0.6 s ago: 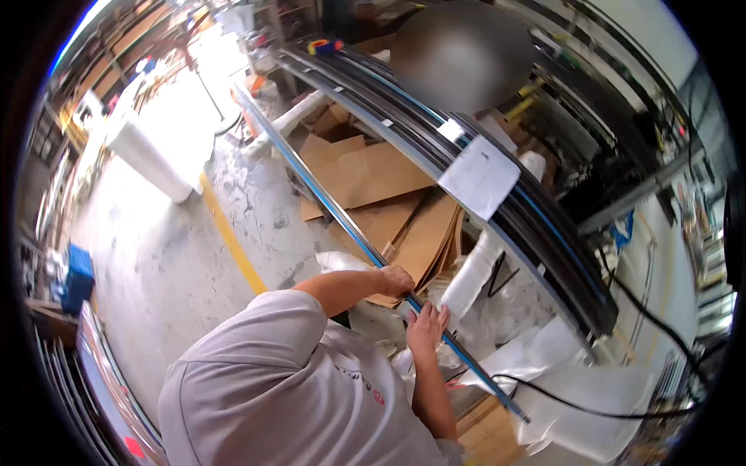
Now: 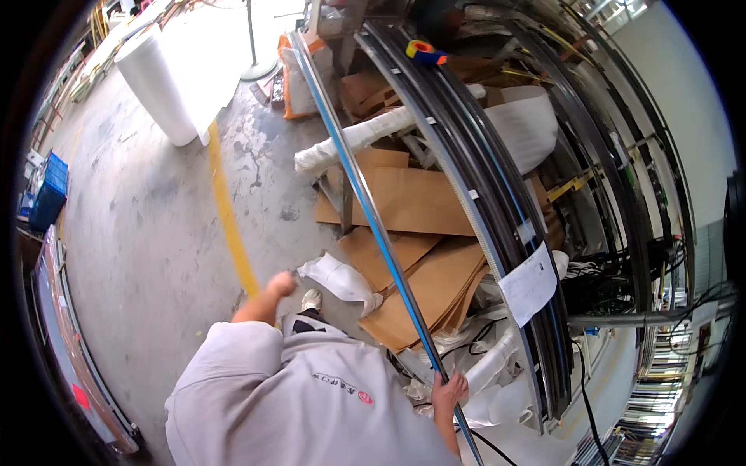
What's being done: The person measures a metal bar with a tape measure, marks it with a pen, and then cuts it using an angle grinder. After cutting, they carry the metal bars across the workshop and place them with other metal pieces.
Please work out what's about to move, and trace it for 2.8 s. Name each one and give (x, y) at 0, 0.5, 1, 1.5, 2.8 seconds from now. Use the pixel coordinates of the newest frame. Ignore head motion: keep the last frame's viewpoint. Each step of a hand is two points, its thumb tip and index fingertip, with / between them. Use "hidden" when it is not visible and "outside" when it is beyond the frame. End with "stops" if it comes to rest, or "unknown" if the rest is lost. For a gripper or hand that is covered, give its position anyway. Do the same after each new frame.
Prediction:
long metal bar with blue film: (386, 248) (364, 186) (346, 165) (337, 160) (327, 130)
left hand: (297, 289)/(293, 290) (272, 274)/(271, 279) (261, 214)/(264, 221) (303, 81)/(305, 88) (313, 72)/(311, 76)
right hand: (438, 377)/(454, 372) (368, 227)/(385, 221) (364, 218)/(370, 224) (373, 238)/(378, 241) (371, 251)/(382, 254)

